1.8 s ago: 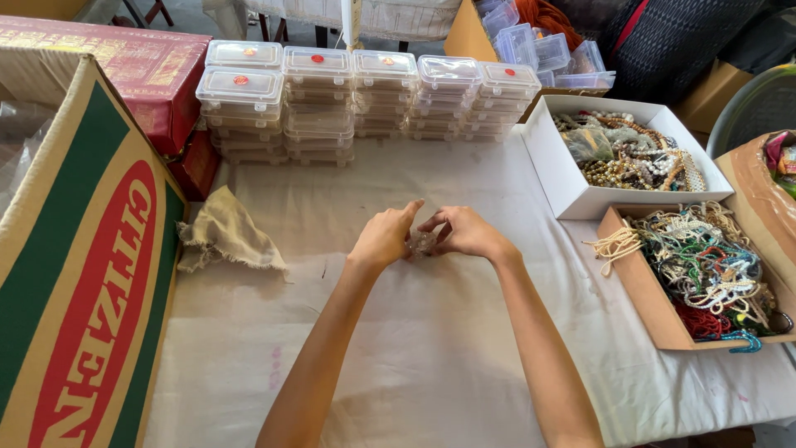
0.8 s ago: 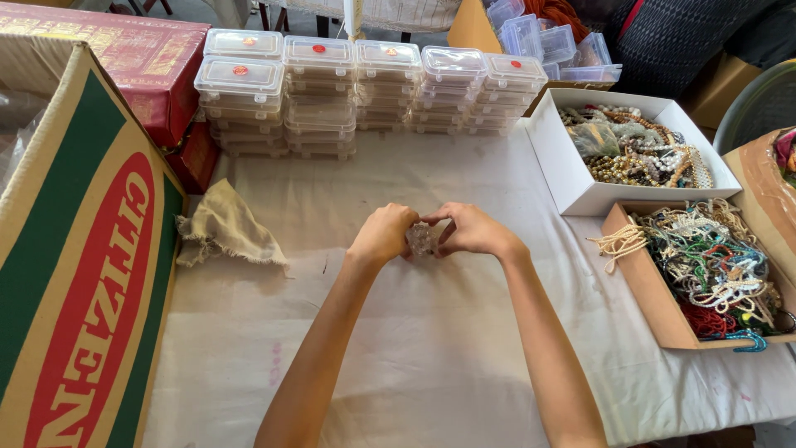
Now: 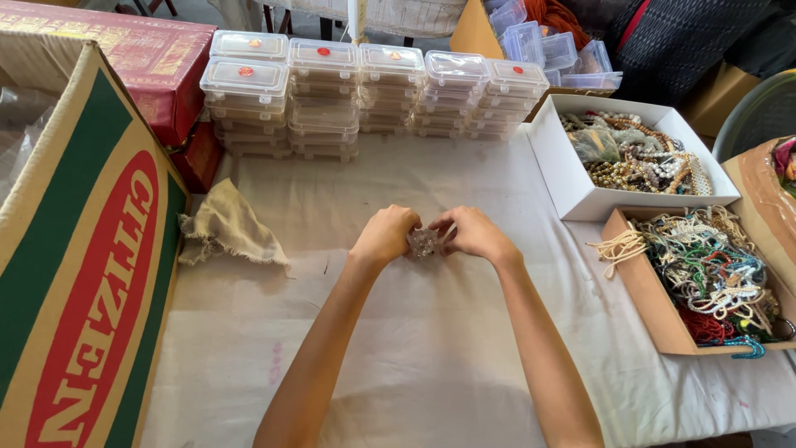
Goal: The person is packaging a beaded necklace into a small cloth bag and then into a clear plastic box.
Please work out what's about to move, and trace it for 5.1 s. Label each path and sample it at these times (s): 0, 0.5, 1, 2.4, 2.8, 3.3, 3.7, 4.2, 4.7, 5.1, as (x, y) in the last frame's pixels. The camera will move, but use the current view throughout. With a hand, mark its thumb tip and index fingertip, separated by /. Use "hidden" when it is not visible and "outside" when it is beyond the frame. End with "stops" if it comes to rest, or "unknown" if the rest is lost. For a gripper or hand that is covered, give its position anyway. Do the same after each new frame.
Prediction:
small clear zip bag: hidden hidden hidden hidden outside outside (6, 94) (453, 170) (420, 205) (424, 198)
left hand: (407, 246)/(418, 224) (410, 256)/(419, 225) (420, 256)/(428, 214) outside outside outside (32, 82)/outside (446, 163)/(451, 146) (434, 232)/(419, 190) (429, 223)/(427, 166)
right hand: (447, 256)/(431, 228) (432, 269)/(423, 226) (423, 271)/(422, 230) (419, 258)/(410, 224) (417, 266)/(409, 232) (417, 268)/(408, 232) (413, 213)/(422, 178) (462, 163)/(453, 156) (435, 197)/(432, 170) (428, 195)/(431, 167)

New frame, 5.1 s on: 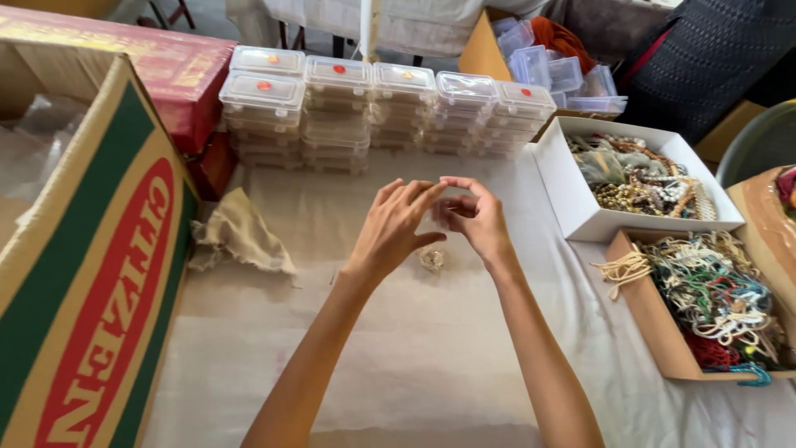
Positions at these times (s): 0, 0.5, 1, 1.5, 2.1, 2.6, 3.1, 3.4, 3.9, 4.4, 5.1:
clear beaded necklace: (432, 260) (432, 260) (432, 260) (431, 254) (431, 255) (430, 256) (458, 219) (458, 211) (456, 207) (455, 207) (456, 226)
small clear zip bag: (438, 212) (436, 215) (399, 193) (403, 201) (406, 210) (406, 215) (413, 224) (437, 230) (442, 231) (448, 230) (449, 229)
left hand: (443, 236)/(443, 181) (442, 240)/(443, 182) (413, 214)/(396, 165) (416, 224)/(403, 177) (416, 234)/(409, 188) (416, 240)/(408, 196) (429, 252)/(417, 201) (454, 264)/(430, 192) (456, 260)/(429, 191) (464, 254)/(424, 197) (465, 249)/(419, 201)
right hand: (442, 209)/(445, 182) (438, 207)/(444, 185) (426, 261)/(419, 232) (424, 275)/(416, 255) (430, 273)/(420, 255) (429, 275)/(420, 254) (446, 233)/(444, 214) (453, 208)/(462, 190) (454, 202)/(465, 183) (454, 199)/(467, 182) (453, 229)/(459, 207)

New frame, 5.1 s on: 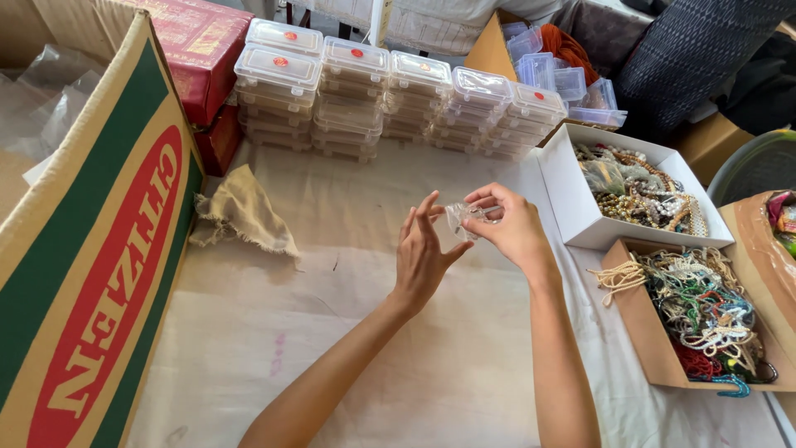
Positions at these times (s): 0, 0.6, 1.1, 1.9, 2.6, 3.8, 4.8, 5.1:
clear beaded necklace: (465, 220) (456, 231) (449, 234) (449, 234) (459, 217) (456, 229) (472, 208) (482, 206)
small clear zip bag: (459, 223) (454, 229) (448, 233) (449, 230) (455, 212) (457, 223) (471, 203) (481, 202)
left hand: (472, 244)/(432, 193) (470, 247)/(441, 195) (471, 245)/(441, 199) (470, 246)/(436, 199) (468, 240)/(426, 193) (443, 218)/(432, 192) (408, 206)/(400, 197) (410, 206)/(404, 198)
right hand: (463, 223)/(470, 202) (466, 228)/(464, 215) (456, 219)/(459, 212) (462, 216)/(467, 201) (450, 216)/(456, 208) (468, 221)/(473, 217) (478, 203)/(479, 204) (476, 206)/(479, 206)

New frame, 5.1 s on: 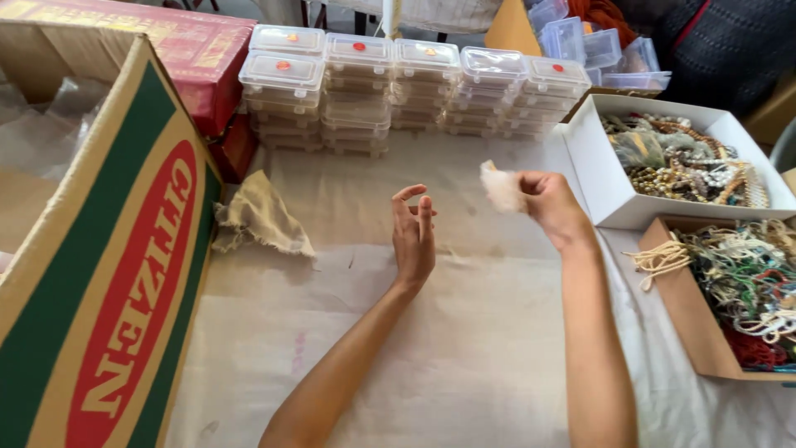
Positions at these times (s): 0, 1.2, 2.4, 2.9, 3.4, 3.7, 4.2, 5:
clear beaded necklace: (502, 193) (461, 237) stops
small clear zip bag: (501, 188) (461, 232) stops
left hand: (426, 197)/(421, 189) (455, 211)/(450, 208) (455, 212)/(449, 216) (453, 212)/(446, 212) (449, 210)/(444, 210) (454, 219)/(453, 211) (449, 225)/(453, 214) (452, 222)/(450, 204)
right hand: (496, 193)/(499, 192) (486, 226)/(470, 220) (468, 220)/(471, 212) (471, 223)/(475, 215) (468, 217)/(473, 207) (470, 216)/(474, 211) (477, 226)/(475, 218) (467, 229)/(466, 215)

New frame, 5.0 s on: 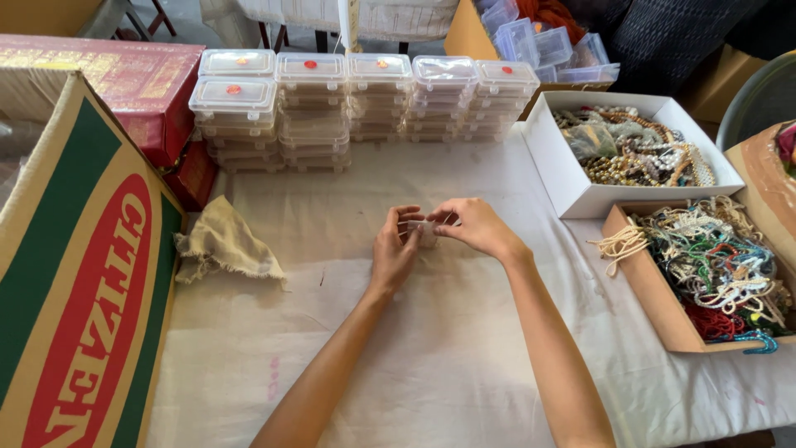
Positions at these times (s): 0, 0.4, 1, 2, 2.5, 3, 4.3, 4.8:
clear beaded necklace: (425, 236) (429, 244) (435, 244) (441, 246) (437, 245) (430, 240) (430, 225) (428, 225)
small clear zip bag: (425, 233) (429, 240) (436, 240) (441, 243) (437, 242) (431, 239) (430, 224) (428, 225)
left hand: (419, 225)/(416, 207) (415, 231)/(407, 217) (439, 251)/(432, 226) (429, 228)/(420, 214) (424, 229)/(415, 216) (442, 251)/(434, 218) (427, 232)/(408, 203) (418, 228)/(415, 213)
right hand: (434, 230)/(432, 217) (439, 233)/(438, 223) (446, 231)/(443, 227) (444, 233)/(447, 230) (446, 242)/(436, 229) (447, 240)/(437, 225) (444, 206)/(452, 221) (442, 225)/(441, 219)

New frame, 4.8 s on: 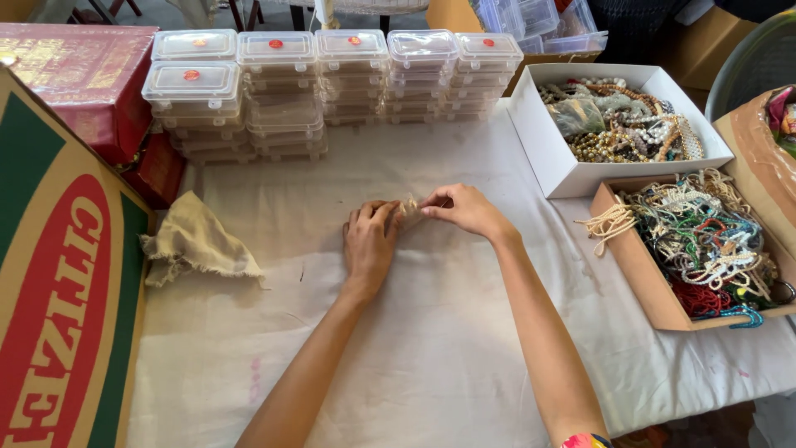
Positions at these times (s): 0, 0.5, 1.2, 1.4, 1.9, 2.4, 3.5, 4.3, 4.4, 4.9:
clear beaded necklace: (409, 213) (392, 217) stops
small clear zip bag: (409, 213) (391, 217) stops
frayed beige cloth: (197, 241) (197, 241) (412, 212) (412, 173) (376, 182) (344, 196) (306, 201) (345, 199) (346, 202) (403, 179)
bunch of cream cords: (609, 223) (609, 223) (609, 223) (609, 223) (609, 223) (609, 223) (622, 188) (583, 205) stops
left hand: (399, 217)/(395, 201) (280, 208)/(247, 179) (393, 210)/(390, 166) (398, 192)/(371, 149) (365, 192)/(363, 173) (341, 209)/(337, 189) (330, 200)/(327, 186) (356, 216)/(319, 176) (358, 222)/(312, 178) outside/(211, 368)
right hand: (424, 212)/(424, 205) (427, 207)/(423, 190) (398, 219)/(390, 170) (416, 186)/(415, 163) (434, 177)/(426, 163) (637, 185)/(637, 181) (684, 163)/(704, 147) (407, 185)/(407, 143) (350, 216)/(342, 172) (420, 190)/(409, 177)

